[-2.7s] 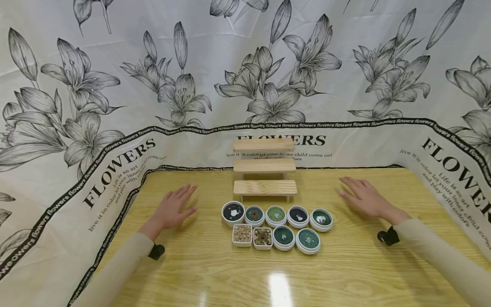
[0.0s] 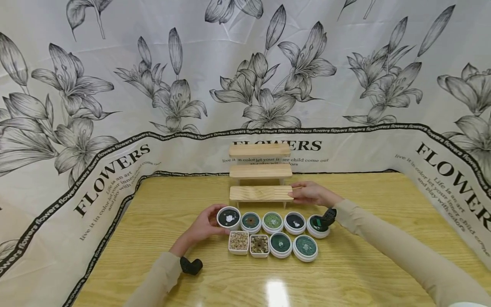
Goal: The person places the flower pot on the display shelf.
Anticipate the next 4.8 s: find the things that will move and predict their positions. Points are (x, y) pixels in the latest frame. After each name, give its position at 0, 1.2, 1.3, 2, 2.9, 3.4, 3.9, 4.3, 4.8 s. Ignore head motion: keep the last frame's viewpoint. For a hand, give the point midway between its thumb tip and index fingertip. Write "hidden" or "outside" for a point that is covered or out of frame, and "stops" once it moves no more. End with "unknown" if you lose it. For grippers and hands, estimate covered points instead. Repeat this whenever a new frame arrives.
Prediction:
round white pot with black filling: (229, 218) (243, 186) (246, 183) (265, 158) (278, 140) stops
left hand: (237, 218) (251, 185) (253, 182) (273, 156) (285, 138) (285, 138) (284, 136) (276, 140) (259, 153)

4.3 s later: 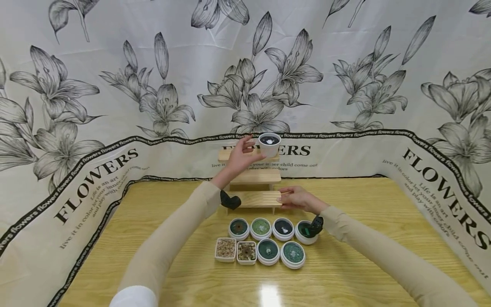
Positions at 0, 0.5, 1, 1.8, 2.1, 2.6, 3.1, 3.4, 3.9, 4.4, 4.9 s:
square white pot with light pebbles: (226, 249) (226, 249) (226, 249) (226, 249) (226, 249) (226, 249) (225, 250) (224, 248) (222, 236) (227, 220) (235, 196)
left hand: (265, 145) (247, 158) (238, 184) (225, 223) (224, 233) (230, 245) (233, 248) (232, 248) (230, 235) (234, 219) (241, 195)

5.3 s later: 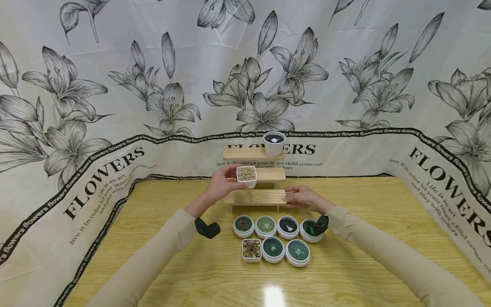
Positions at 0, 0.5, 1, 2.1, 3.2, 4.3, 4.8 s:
square white pot with light pebbles: (246, 176) (247, 160) (248, 149) (253, 146) stops
left hand: (253, 176) (253, 159) (255, 148) (257, 144) (259, 144) (250, 154) (247, 175)

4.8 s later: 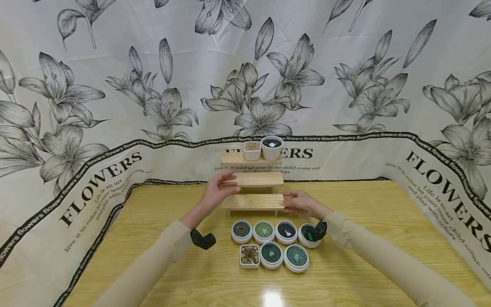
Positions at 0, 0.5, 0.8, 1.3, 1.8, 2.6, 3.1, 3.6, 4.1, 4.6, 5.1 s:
round white pot with teal filling and red center: (242, 231) (242, 231) (242, 231) (242, 231) (241, 230) (241, 230) (233, 226) (224, 208) (226, 193) (224, 179) (222, 165)
left hand: (245, 179) (243, 206) (243, 219) (245, 229) (250, 228) (250, 229) (242, 224) (234, 207) (235, 191) (234, 178) (232, 164)

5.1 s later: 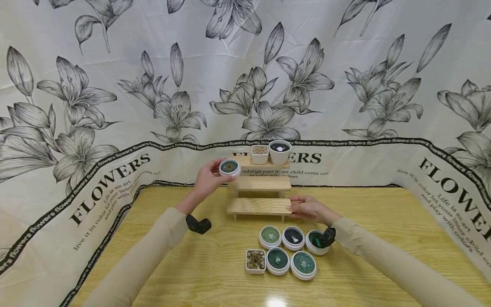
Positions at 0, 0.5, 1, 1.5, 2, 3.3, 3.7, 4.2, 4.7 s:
round white pot with teal filling and red center: (229, 168) (230, 158) (233, 154) (238, 155) stops
left hand: (239, 167) (240, 157) (242, 153) (246, 153) (247, 154) (244, 154) (240, 159) (241, 179) (244, 198)

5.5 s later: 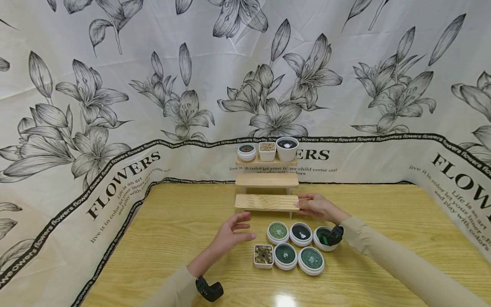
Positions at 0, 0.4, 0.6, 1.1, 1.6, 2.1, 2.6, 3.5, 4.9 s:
square white pot with dark pebbles: (263, 256) (263, 256) (263, 256) (263, 256) (263, 255) (260, 253) (259, 239) (273, 207) (283, 173)
left hand: (260, 223) (266, 239) (268, 246) (269, 253) (270, 254) (266, 252) (265, 237) (280, 205) (289, 170)

